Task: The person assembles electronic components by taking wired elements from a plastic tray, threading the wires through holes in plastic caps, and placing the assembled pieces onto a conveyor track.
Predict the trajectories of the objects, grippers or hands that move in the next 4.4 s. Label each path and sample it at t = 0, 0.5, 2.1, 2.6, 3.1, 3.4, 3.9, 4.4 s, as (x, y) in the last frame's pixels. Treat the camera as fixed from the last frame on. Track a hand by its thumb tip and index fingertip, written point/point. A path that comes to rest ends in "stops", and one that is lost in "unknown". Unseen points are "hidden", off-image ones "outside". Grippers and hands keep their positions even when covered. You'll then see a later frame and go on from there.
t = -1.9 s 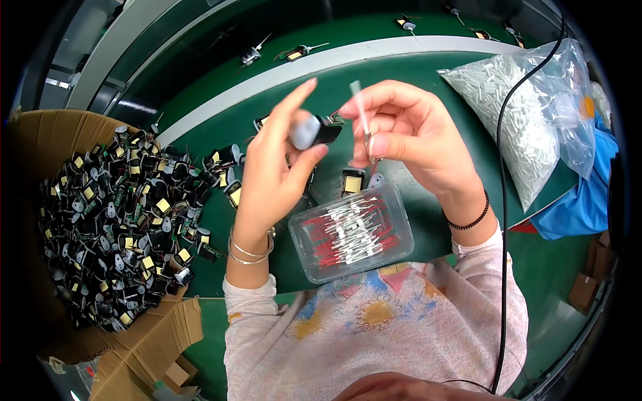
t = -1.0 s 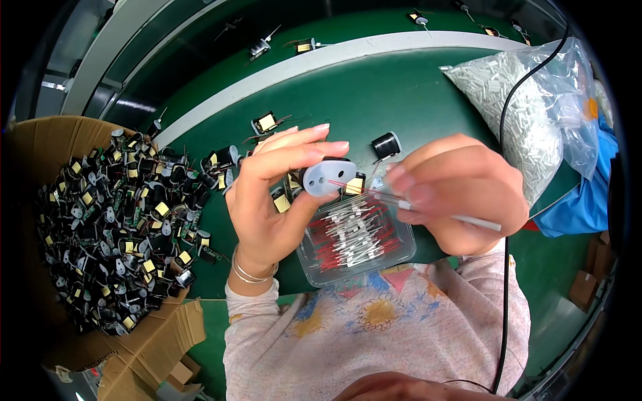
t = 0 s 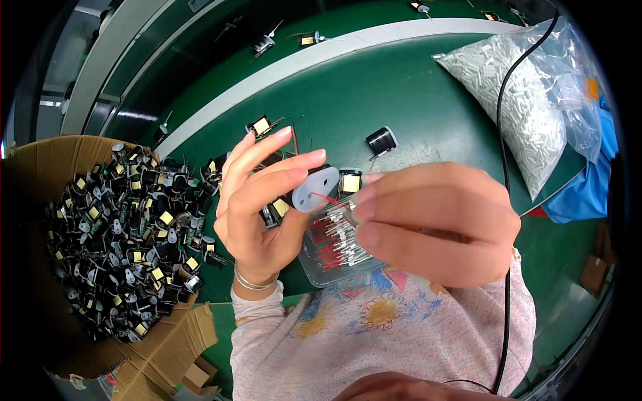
black battery module with grey cap: (308, 193) (311, 196) (316, 204) (317, 206) (313, 208) (316, 209) (330, 213) (316, 258)
white element with red wires: (349, 209) (346, 226) (344, 228) (345, 232) (343, 233) (342, 235) (344, 258) (349, 366)
right hand: (379, 238)/(375, 224) (374, 244)/(373, 241) (383, 251)/(376, 243) (385, 255)/(378, 243) (373, 253)/(376, 253) (377, 254)/(375, 251) (366, 231)/(359, 229) (374, 189)/(371, 187)

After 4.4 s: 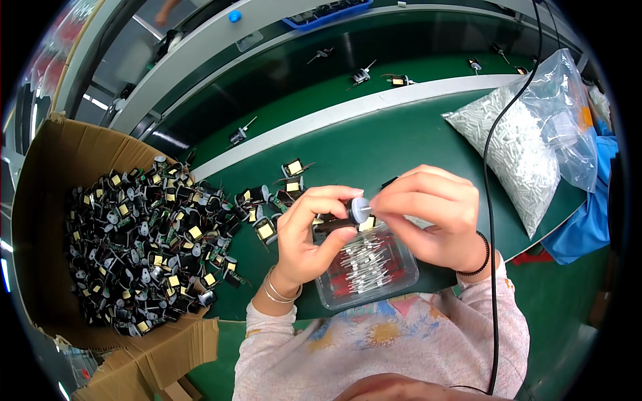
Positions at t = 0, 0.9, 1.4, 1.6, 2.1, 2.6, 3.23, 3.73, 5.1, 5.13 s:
black battery module with grey cap: (348, 214) (336, 202) (313, 96) (309, 100) stops
black battery module with grey cap: (389, 182) (389, 182) (389, 182) (389, 182) (351, 157) (325, 218) (345, 222) (353, 213) stops
white element with red wires: (368, 209) (319, 95) (311, 80) (301, 90) stops
white element with red wires: hidden hidden hidden hidden (358, 257) (367, 190) (399, 169) (389, 207) (370, 208) (370, 208)
left hand: (358, 228)/(341, 215) (348, 217)/(334, 205) (327, 116)/(319, 102) (384, 164)/(375, 142) (359, 170)/(356, 145) (338, 244)/(335, 204) (354, 251)/(359, 212) (367, 227)/(356, 198) (364, 230)/(349, 210) (364, 228)/(346, 210)
right hand: (383, 212)/(381, 206) (370, 208)/(360, 198) (378, 258)/(363, 251) (376, 280)/(365, 273) (373, 261)/(369, 255) (390, 194)/(389, 187) (408, 183)/(409, 165) (399, 233)/(406, 220) (387, 226)/(380, 221) (386, 223)/(380, 215)

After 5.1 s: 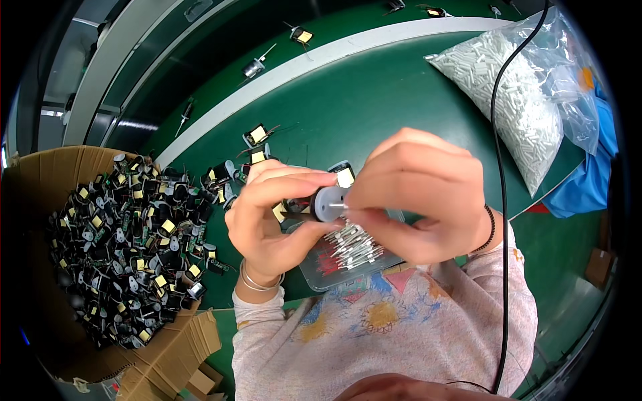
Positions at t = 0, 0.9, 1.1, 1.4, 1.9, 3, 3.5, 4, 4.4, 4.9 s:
black battery module with grey cap: (324, 205) (304, 167) (227, 83) (243, 65) stops
black battery module with grey cap: (343, 175) (343, 175) (343, 175) (343, 175) (312, 139) (309, 200) (313, 194) (319, 208) (323, 214) (318, 210)
white element with red wires: (340, 206) (272, 82) (261, 64) (251, 48) stops
white element with red wires: hidden hidden hidden hidden (338, 251) (360, 148) (411, 188) (394, 203) (388, 217) (363, 242)
left hand: (341, 209)/(313, 193) (320, 171)/(307, 158) (249, 79)/(240, 66) (307, 115)/(301, 103) (323, 151)/(313, 127) (326, 229)/(332, 181) (341, 207)/(317, 168) (339, 214)/(313, 185) (340, 214)/(314, 191) (333, 210)/(307, 192)
right hand: (368, 205)/(358, 202) (342, 162)/(335, 147) (347, 160)/(331, 133) (367, 246)/(355, 242) (348, 249)/(346, 242) (354, 158)/(343, 147) (398, 196)/(419, 163) (382, 211)/(399, 181) (385, 221)/(393, 193) (369, 258)/(379, 235)

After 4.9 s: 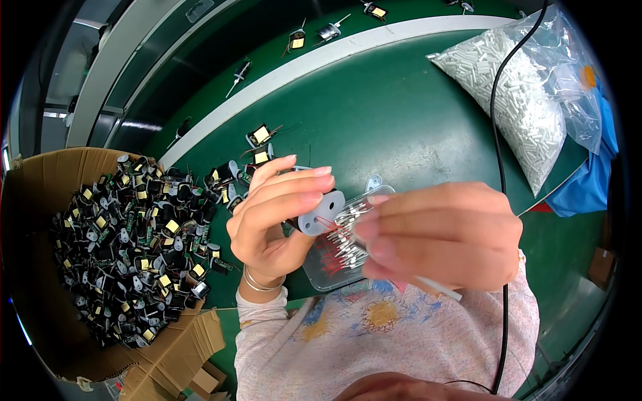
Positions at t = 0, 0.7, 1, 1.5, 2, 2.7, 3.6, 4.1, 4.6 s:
black battery module with grey cap: (319, 213) (317, 222) (321, 225) (316, 225) (318, 229) (331, 234) (290, 219) (267, 88) (260, 37)
white element with red wires: (363, 244) (357, 250) (363, 253) (358, 255) (356, 262) (397, 272) (305, 104) (286, 76) (243, 38)
left hand: (335, 212)/(308, 195) (331, 216)/(307, 204) (333, 218)/(308, 204) (332, 216)/(302, 203) (334, 221)/(302, 207) (335, 220)/(310, 201) (327, 210)/(305, 199) (289, 89)/(280, 80) (240, 132)/(252, 123)
right hand: (370, 259)/(379, 237) (367, 267)/(383, 249) (368, 262)/(376, 242) (371, 263)/(375, 245) (371, 268)/(380, 255) (351, 243)/(354, 229) (366, 192)/(346, 190) (354, 134)/(340, 97) (369, 234)/(357, 228)

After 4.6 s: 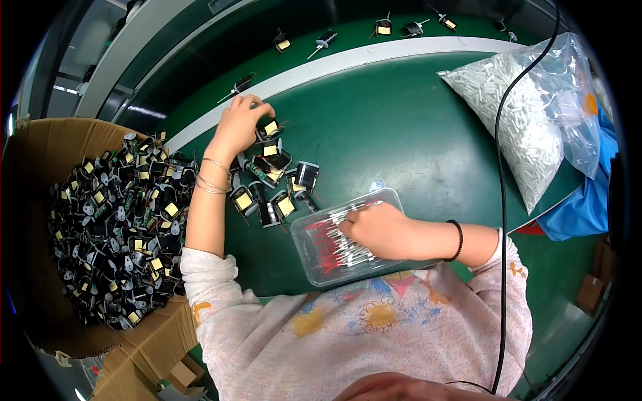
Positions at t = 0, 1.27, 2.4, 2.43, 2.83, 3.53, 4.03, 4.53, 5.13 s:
black battery module with grey cap: (268, 129) (273, 122) (294, 139) (298, 145) (329, 156) (345, 196) (333, 164) (347, 186) (344, 192)
white element with red wires: hidden (343, 91) (367, 129) (375, 142) (367, 194) (383, 147) (451, 128) (423, 203) (400, 226)
left hand: (253, 124)/(265, 116) (259, 129)/(265, 122) (307, 146)/(300, 121) (310, 155)/(302, 127) (350, 184)/(330, 130) (344, 215)/(362, 191) (335, 181)/(347, 153) (367, 213)/(349, 161) (368, 220)/(346, 169)
right hand: (368, 235)/(356, 229) (355, 121)/(341, 113) (393, 121)/(385, 108) (395, 128)/(387, 113) (386, 170)/(368, 163) (401, 141)/(397, 127) (439, 141)/(446, 111) (405, 220)/(431, 195) (404, 235)/(416, 215)

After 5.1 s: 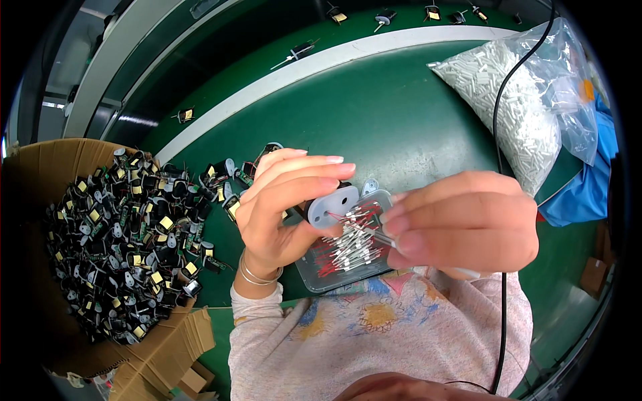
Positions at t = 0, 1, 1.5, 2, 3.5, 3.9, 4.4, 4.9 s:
black battery module with grey cap: (330, 207) (328, 205) (324, 204) (321, 201) (313, 211) (312, 211) (323, 198) (326, 199)
white element with red wires: (390, 242) (375, 249) (375, 229) (364, 232) (349, 251) (342, 252) (343, 196) hidden
left hand: (358, 233)/(330, 181) (360, 235)/(319, 181) (355, 236)/(317, 180) (348, 231)/(315, 175) (345, 248)/(300, 187) (344, 247)/(298, 186) (342, 221)/(300, 193) (339, 208)/(314, 192)
right hand: (395, 249)/(406, 232) (402, 271)/(397, 258) (398, 271)/(396, 238) (390, 270)/(384, 238) (382, 278)/(372, 271) (377, 280)/(367, 275) (379, 205)/(360, 192) (373, 205)/(354, 200)

